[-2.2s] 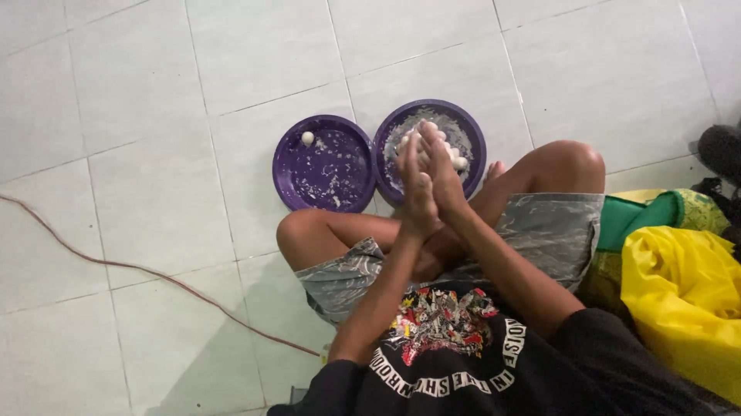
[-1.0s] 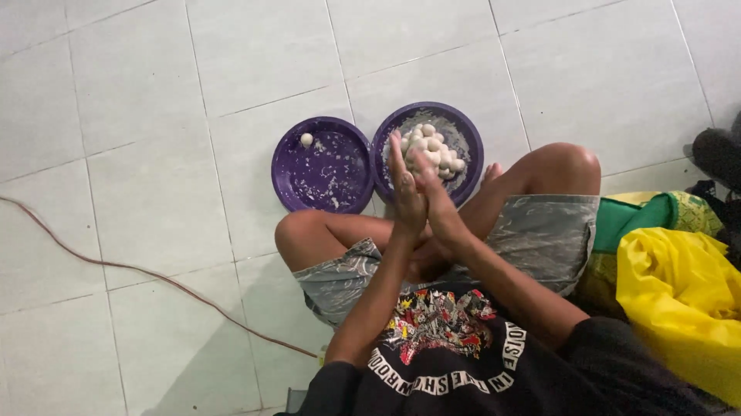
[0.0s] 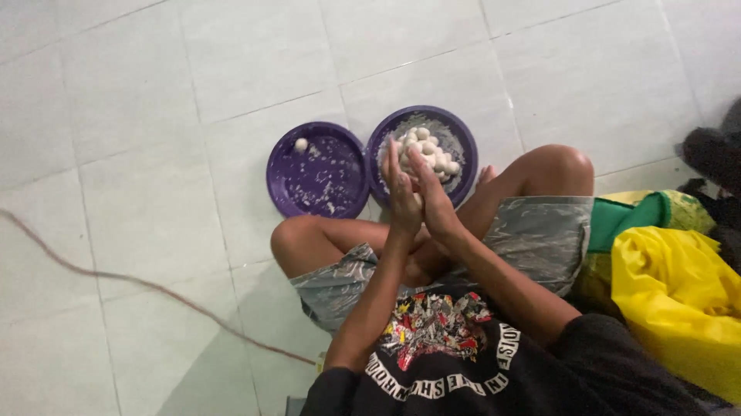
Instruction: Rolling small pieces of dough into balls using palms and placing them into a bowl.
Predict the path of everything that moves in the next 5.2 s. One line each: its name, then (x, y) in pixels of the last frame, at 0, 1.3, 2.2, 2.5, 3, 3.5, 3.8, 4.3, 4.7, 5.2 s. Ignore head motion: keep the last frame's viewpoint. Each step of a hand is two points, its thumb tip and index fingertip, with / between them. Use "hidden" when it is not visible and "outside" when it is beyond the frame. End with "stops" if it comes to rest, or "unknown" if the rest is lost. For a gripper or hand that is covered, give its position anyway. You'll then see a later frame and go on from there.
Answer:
white dough ball: (417, 200) (408, 200) (405, 202) (398, 204) (414, 167) (427, 138) (427, 146) hidden hidden hidden
white dough ball: (301, 144) (301, 144) (301, 144) (301, 144) (301, 144) (301, 144) (301, 144) (301, 144) (310, 158) hidden
left hand: (406, 178)/(395, 146) (395, 181)/(386, 145) (374, 173)/(366, 136) (359, 171)/(355, 139) (419, 157)/(396, 132) (426, 168)/(408, 135) (426, 167)/(400, 136) (337, 171)/(312, 152) (331, 166)/(303, 151) (366, 163)/(356, 152)
right hand: (420, 169)/(414, 146) (404, 169)/(393, 153) (411, 167)/(397, 153) (402, 183)/(387, 173) (444, 143)/(437, 136) (429, 135)/(422, 134) (434, 129)/(425, 126) (351, 161)/(342, 155) (356, 165)/(345, 157) (364, 154)/(355, 160)

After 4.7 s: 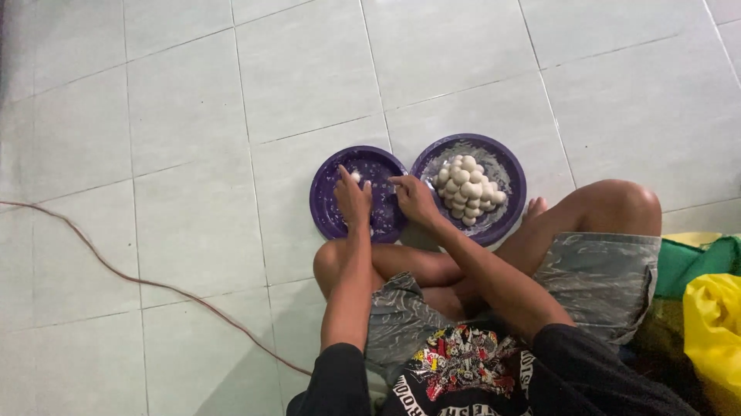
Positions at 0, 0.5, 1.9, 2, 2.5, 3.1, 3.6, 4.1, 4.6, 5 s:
white dough ball: (354, 178) hidden hidden hidden hidden hidden (490, 222) hidden hidden hidden
left hand: (371, 186)/(345, 170) (410, 187)/(400, 175) (451, 198)/(439, 157) (460, 210)/(449, 167) (472, 215)/(462, 164) (458, 196)/(442, 159) (470, 212)/(459, 160) (477, 205)/(461, 158) (462, 215)/(448, 165) (440, 205)/(434, 160)
right hand: (399, 187)/(388, 179) (408, 177)/(399, 183) (463, 205)/(452, 185) (469, 199)/(457, 179) (461, 205)/(451, 182) (463, 185)/(441, 180) (477, 185)/(454, 169) (485, 189)/(470, 160) (467, 189)/(451, 174) (462, 191)/(447, 174)

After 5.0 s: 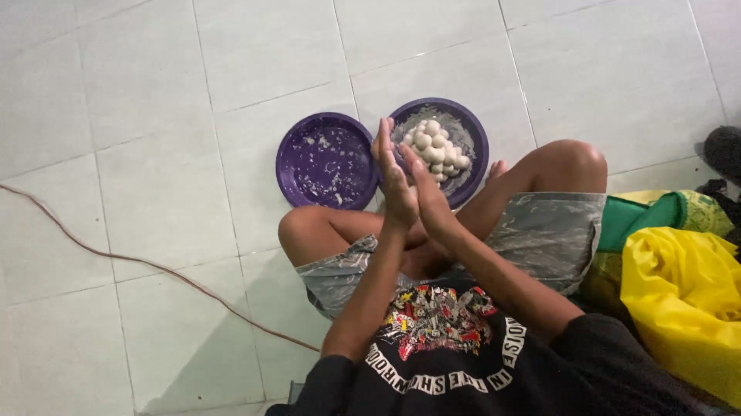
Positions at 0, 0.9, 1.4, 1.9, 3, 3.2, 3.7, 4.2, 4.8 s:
purple plate with dough crumbs: (328, 163) (328, 163) (328, 163) (328, 163) (328, 163) (328, 163) (328, 163) (326, 154) (326, 138)
white dough ball: hidden hidden (402, 188) (402, 191) (457, 145) (465, 138) (450, 143) (444, 146) hidden
left hand: (396, 169)/(391, 124) (419, 169)/(400, 138) (356, 159)/(353, 118) (371, 166)/(369, 125) (393, 131)/(396, 108) (422, 141)/(417, 116) (435, 161)/(419, 126) (387, 186)/(369, 168) (376, 159)/(371, 147)
right hand: (417, 154)/(406, 139) (429, 165)/(415, 147) (405, 151)/(392, 133) (408, 163)/(398, 142) (426, 168)/(417, 156) (455, 139)/(456, 128) (450, 146)/(449, 145) stops

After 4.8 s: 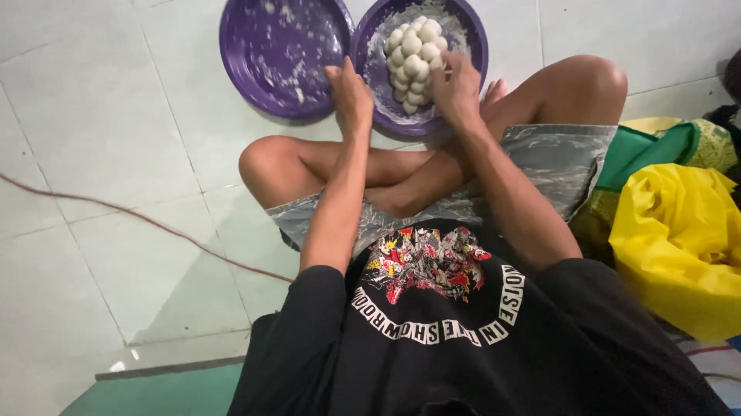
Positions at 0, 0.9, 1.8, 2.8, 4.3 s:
purple plate with dough crumbs: (287, 51) (286, 50) (290, 53) (285, 74) (285, 74)
left hand: (352, 77)/(346, 61) (338, 91)/(334, 68) (362, 76)/(345, 80) (414, 57)/(418, 38) (415, 109)/(379, 56)
right hand: (439, 66)/(439, 56) (431, 73)/(432, 53) (447, 71)/(444, 54) (441, 47)/(440, 28) (443, 75)/(449, 38)

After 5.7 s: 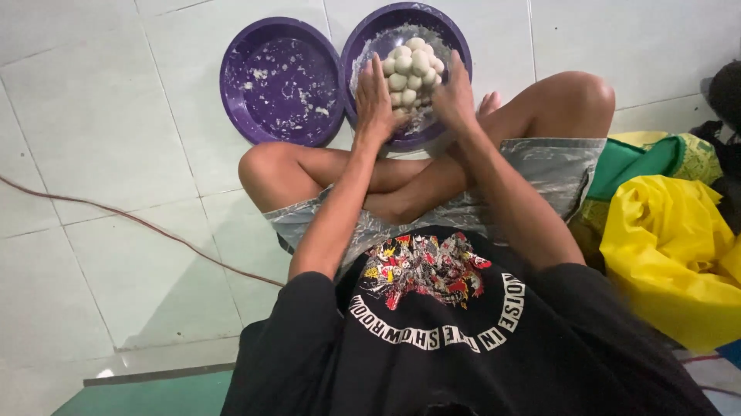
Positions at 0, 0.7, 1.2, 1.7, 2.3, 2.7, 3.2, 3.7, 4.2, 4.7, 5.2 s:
left hand: (423, 113)/(375, 55) (393, 79)/(375, 61) (394, 72)/(372, 52) (398, 63)/(394, 40) (389, 74)/(376, 43) (400, 79)/(389, 47) (391, 63)/(383, 39) (383, 82)/(375, 57) (404, 74)/(393, 46) (406, 62)/(410, 39) (377, 79)/(374, 58)
right hand: (440, 86)/(448, 51) (434, 58)/(433, 45) (433, 58)/(441, 41) (420, 52)/(419, 36) (428, 53)/(421, 37) (438, 55)/(439, 33) (458, 59)/(456, 39) (437, 55)/(429, 39) (437, 51)/(432, 35) (418, 53)/(414, 40) (433, 63)/(433, 48)

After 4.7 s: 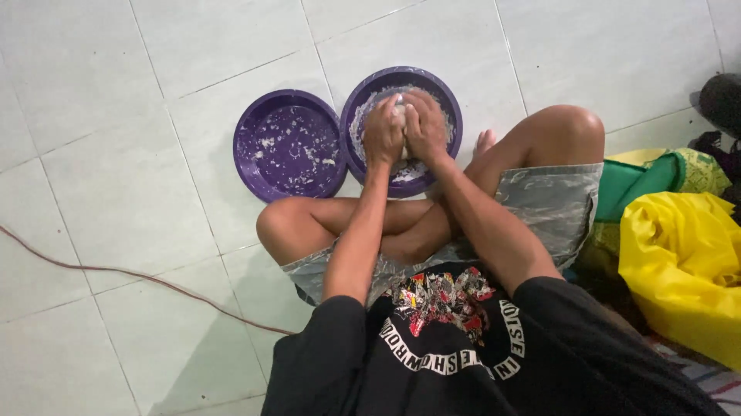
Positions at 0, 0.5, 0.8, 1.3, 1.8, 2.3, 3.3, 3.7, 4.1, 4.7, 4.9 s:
purple plate with dough crumbs: (291, 148) (291, 148) (291, 148) (291, 148) (291, 148) (291, 148) (291, 148) (285, 147) (279, 159) (278, 153) (278, 153)
pile of white dough balls: (403, 121) (397, 126) (399, 126) (397, 124) (394, 135) (394, 135) (394, 129) (396, 131) (397, 134) (404, 115) (404, 118)
left hand: (397, 116)/(398, 96) (372, 133)/(367, 116) (374, 131)/(369, 113) (388, 123)/(384, 103) (380, 123)/(372, 105) (382, 130)/(371, 108) (356, 130)/(359, 113) (340, 126)/(339, 105) (338, 131)/(341, 127) (395, 114)/(392, 97) (398, 110)/(399, 101)
right hand: (406, 107)/(401, 97) (421, 114)/(420, 101) (422, 110)/(421, 95) (406, 112)/(404, 101) (404, 112)/(403, 98) (403, 112)/(400, 99) (430, 104)/(436, 86) (432, 133)/(444, 108) (423, 144)/(428, 118) (421, 102)/(415, 89) (416, 105)/(409, 94)

